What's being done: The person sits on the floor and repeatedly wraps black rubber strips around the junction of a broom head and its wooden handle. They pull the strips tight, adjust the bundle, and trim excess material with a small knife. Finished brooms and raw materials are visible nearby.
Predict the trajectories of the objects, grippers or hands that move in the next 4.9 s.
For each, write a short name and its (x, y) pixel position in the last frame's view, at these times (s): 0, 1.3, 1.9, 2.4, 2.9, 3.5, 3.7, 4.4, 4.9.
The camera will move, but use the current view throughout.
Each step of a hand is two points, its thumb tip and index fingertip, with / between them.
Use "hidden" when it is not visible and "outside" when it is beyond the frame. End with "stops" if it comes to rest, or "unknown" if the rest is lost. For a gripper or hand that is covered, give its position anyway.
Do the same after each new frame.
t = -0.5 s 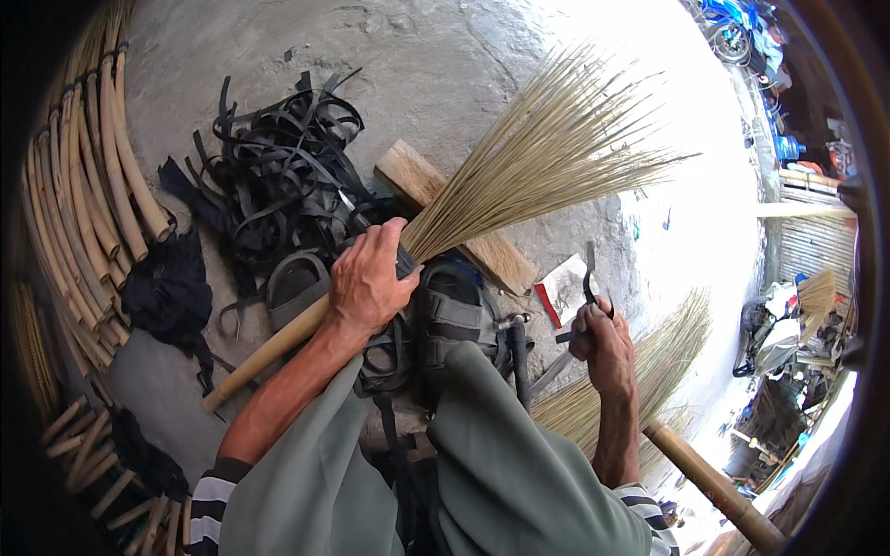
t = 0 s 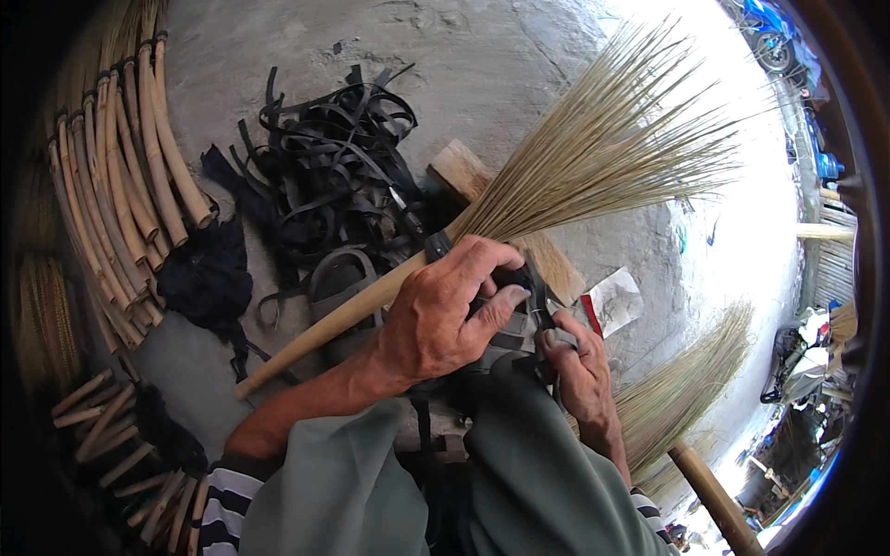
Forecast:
black rubber strip: (537, 295) (503, 297) (479, 288) (485, 287) (482, 296) (488, 293) (485, 295) (564, 302) (563, 296)
left hand: (510, 289)/(513, 264) (467, 306)/(483, 286) (469, 295)/(476, 271) (471, 289)/(471, 279) (470, 295)/(470, 288) (481, 296)/(486, 272) (475, 294)/(477, 280) (556, 302)/(554, 291) (555, 293)/(552, 286)
right hand: (546, 340)/(541, 343) (528, 312)/(527, 278) (505, 294)/(501, 292) (499, 297)/(505, 283) (493, 299)/(496, 287) (495, 305)/(498, 291) (494, 304)/(496, 292) (569, 305)/(565, 305) (568, 299)/(560, 303)

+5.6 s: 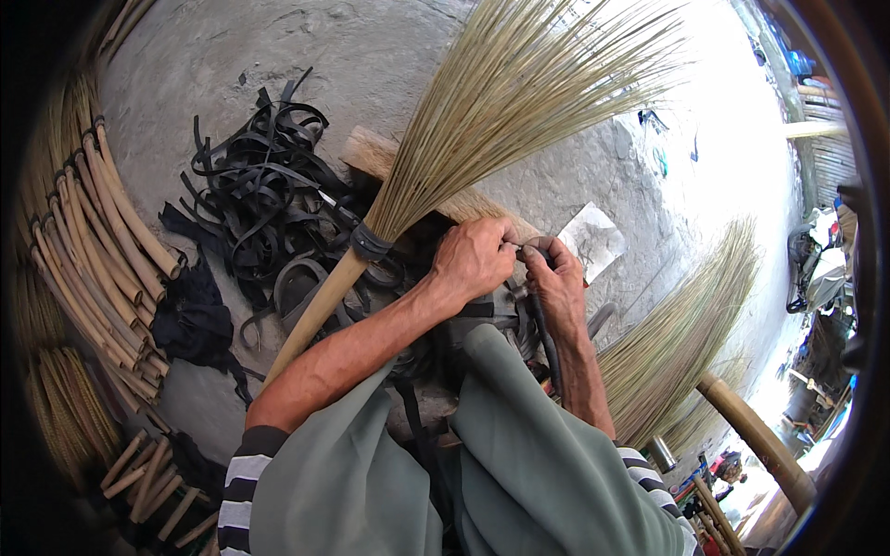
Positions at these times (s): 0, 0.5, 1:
right hand: (526, 248)/(523, 250) (527, 251)/(526, 251) (538, 257)/(547, 243)

